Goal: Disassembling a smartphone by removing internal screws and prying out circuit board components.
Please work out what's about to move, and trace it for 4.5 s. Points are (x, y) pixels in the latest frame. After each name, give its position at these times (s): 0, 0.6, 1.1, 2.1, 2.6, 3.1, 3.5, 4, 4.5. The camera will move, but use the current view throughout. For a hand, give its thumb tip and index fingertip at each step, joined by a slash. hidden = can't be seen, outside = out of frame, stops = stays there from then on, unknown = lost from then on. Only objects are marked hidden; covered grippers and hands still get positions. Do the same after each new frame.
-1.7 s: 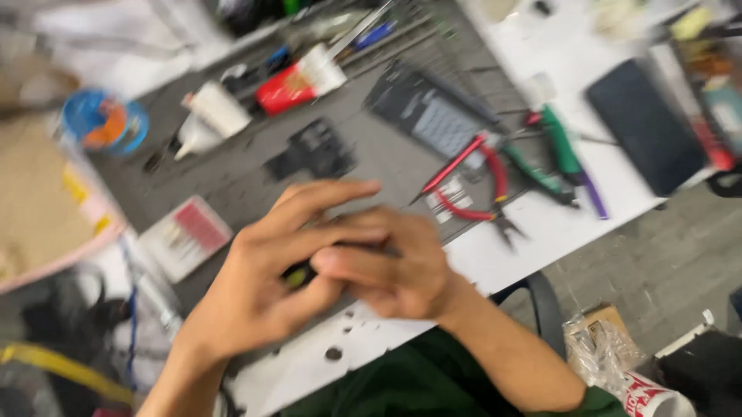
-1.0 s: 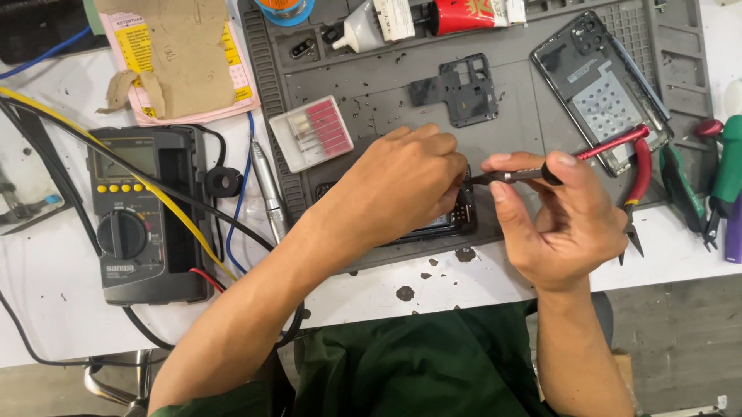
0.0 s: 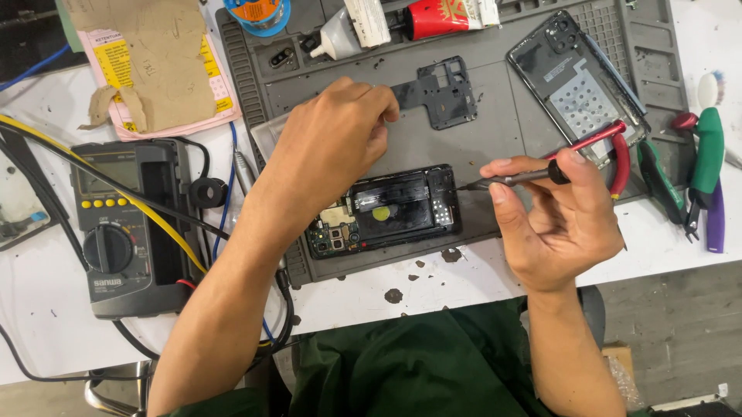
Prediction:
silver precision screwdriver with black cap: (517, 178) (527, 178) (567, 158) (507, 146) (464, 160) (470, 146) (482, 153) (475, 146) (471, 148)
left hand: (369, 128)/(382, 123) (371, 119)/(392, 110) (425, 168)/(407, 155) (437, 192)/(437, 163) (437, 191)/(427, 166) (463, 166)/(485, 140) (459, 175)/(484, 151) (465, 163)/(472, 147) (471, 154)/(460, 149)
right hand: (503, 185)/(563, 153) (512, 185)/(581, 153) (547, 164)/(670, 139) (491, 151)/(548, 113) (444, 166)/(465, 143) (461, 150)/(479, 129) (465, 164)/(490, 138) (459, 158)/(487, 132) (462, 162)/(482, 146)

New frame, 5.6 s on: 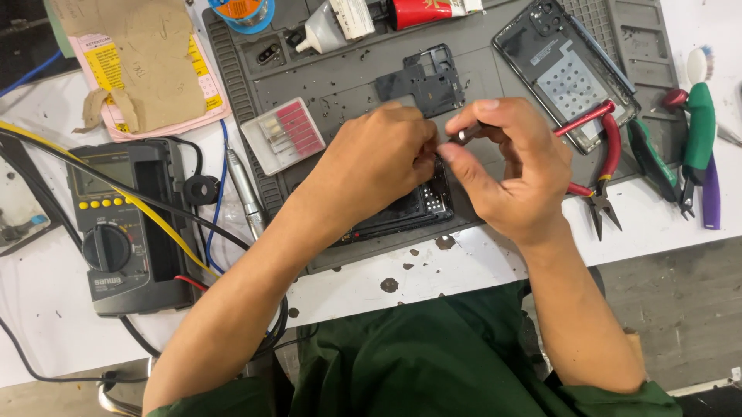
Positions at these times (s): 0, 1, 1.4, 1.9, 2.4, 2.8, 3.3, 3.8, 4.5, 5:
silver precision screwdriver with black cap: (466, 134) (494, 187) (481, 193) (469, 192) (555, 147) (498, 161) (479, 164) (460, 147) stops
small black loudspeaker module: (434, 196) (434, 196) (434, 196) (434, 196) (434, 196) (434, 196) (434, 196) (434, 196) (438, 180) (435, 179)
left hand: (421, 160)/(419, 158) (406, 155)/(424, 172) (427, 162)/(425, 160) (349, 125)/(362, 128) (430, 190)/(421, 198) (431, 202)/(435, 201) (394, 144)/(404, 147) (391, 163)/(400, 139) (389, 210)/(405, 178) (386, 210)/(407, 176)
right hand: (446, 149)/(480, 108) (492, 191)/(555, 156) (477, 197)/(517, 170) (466, 197)/(512, 166) (535, 156)/(658, 111) (501, 168)/(504, 128) (481, 171)/(491, 147) (427, 212)/(439, 183) (421, 193)/(446, 167) (454, 188)/(458, 209)

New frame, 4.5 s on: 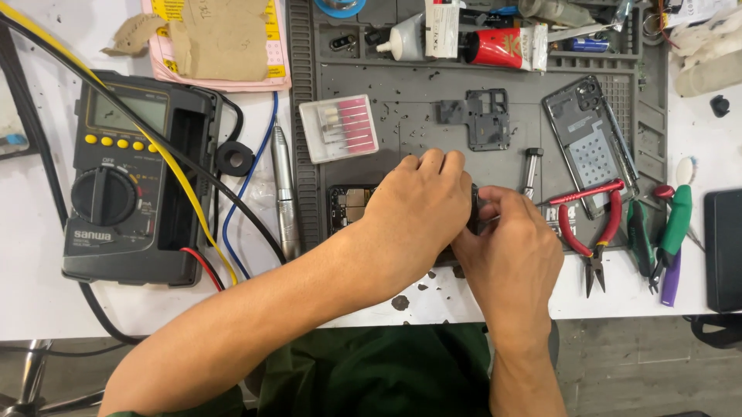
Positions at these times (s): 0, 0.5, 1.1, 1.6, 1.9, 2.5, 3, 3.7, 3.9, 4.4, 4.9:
small black loudspeaker module: (474, 208) (474, 206) (486, 216) (516, 208) (515, 204) (507, 200) stops
left hand: (413, 225)/(439, 199) (410, 224)/(440, 197) (400, 219)/(436, 193) (408, 224)/(433, 197) (408, 242)/(429, 191) (436, 241)/(436, 191) (425, 211)/(442, 190) (430, 210)/(441, 195) (436, 230)/(436, 199) (401, 203)/(430, 220) (401, 200)/(425, 221)
right hand: (455, 217)/(485, 199) (489, 219)/(492, 240) (492, 208)/(489, 205) (529, 200)/(521, 188) (526, 204)/(531, 186) (516, 201)/(524, 187) (532, 212)/(531, 193) (487, 231)/(464, 211) (488, 234)/(462, 213) (504, 238)/(466, 213) (490, 241)/(450, 221)

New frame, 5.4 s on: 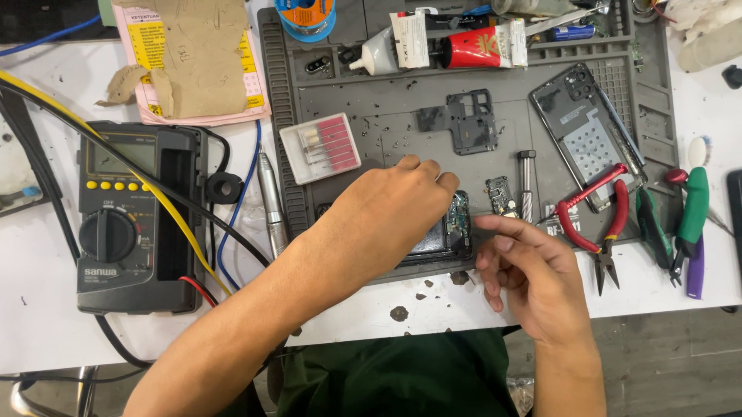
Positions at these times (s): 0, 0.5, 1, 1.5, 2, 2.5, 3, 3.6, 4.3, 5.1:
small black loudspeaker module: (502, 198) (502, 198) (502, 198) (502, 198) (502, 198) (504, 201) (498, 200) (515, 170) (507, 150) (507, 150)
black flex cable with orange ends: hidden hidden hidden (414, 199) (432, 180) (490, 119) (469, 116) (485, 123) (449, 113) (449, 113)
left hand: (396, 208)/(432, 199) (404, 208)/(436, 199) (418, 212)/(432, 199) (412, 207)/(438, 193) (438, 178)/(460, 172) (498, 112)/(518, 108) (497, 202)/(506, 172) (482, 136)/(498, 128) (454, 316)/(474, 316) unknown
right hand: (500, 242)/(476, 223) (494, 241)/(473, 222) (452, 225)/(452, 200) (459, 212)/(454, 188) (517, 271)/(512, 256) (524, 238)/(533, 228) (535, 230)/(560, 219) (529, 193)/(548, 186) (537, 257)/(536, 262) (544, 264)/(549, 264)

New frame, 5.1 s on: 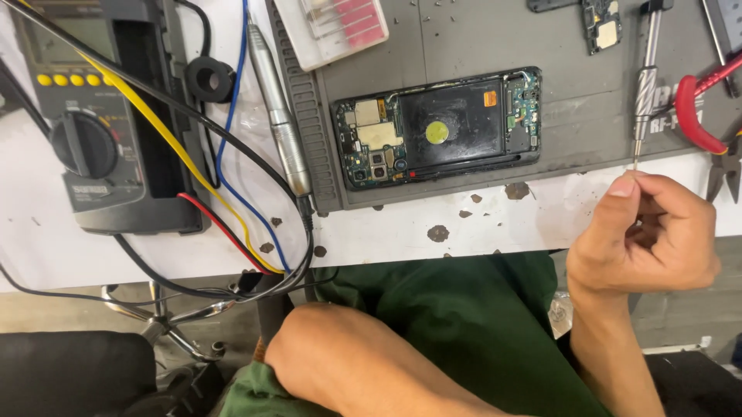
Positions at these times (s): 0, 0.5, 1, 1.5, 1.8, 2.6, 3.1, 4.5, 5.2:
silver precision screwdriver with black cap: (647, 76) (647, 76) (647, 76) (647, 76) (642, 76) (630, 79) (613, 87) (615, 90) (619, 81)
right hand: (625, 180)/(629, 181) (638, 175)/(632, 178) (537, 126)/(550, 102) (603, 80)/(648, 51) (644, 62)/(685, 17) (621, 94)/(708, 76) (610, 100)/(673, 84) (614, 100)/(717, 83) (629, 97)/(704, 59)

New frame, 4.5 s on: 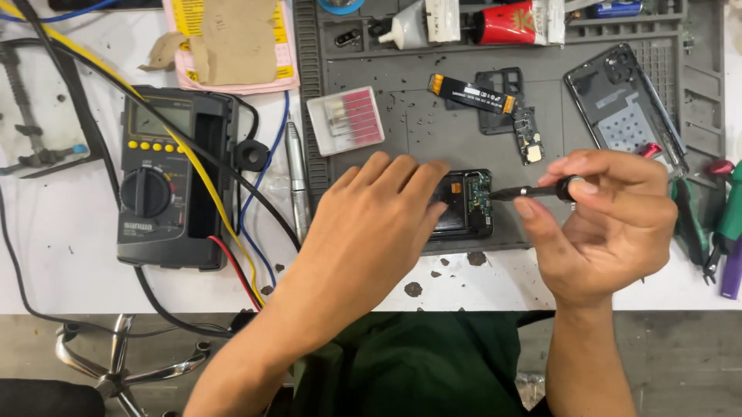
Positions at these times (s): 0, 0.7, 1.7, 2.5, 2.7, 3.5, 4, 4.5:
silver precision screwdriver with black cap: (533, 191) (537, 187) (636, 193) (560, 196) (562, 197) (570, 195) (565, 178) (565, 178)
left hand: (440, 205)/(438, 171) (455, 191)/(463, 199) (445, 185)/(462, 205) (421, 143)/(444, 140) (412, 138)/(435, 147) (426, 182)/(450, 207) (446, 174)/(456, 199) (464, 165)/(444, 186)
right hand: (535, 197)/(589, 194) (546, 196)/(581, 179) (620, 203)/(730, 177) (553, 181)/(581, 137) (557, 181)/(582, 139) (564, 191)/(575, 167) (541, 199)/(541, 192) (483, 201)/(497, 196)

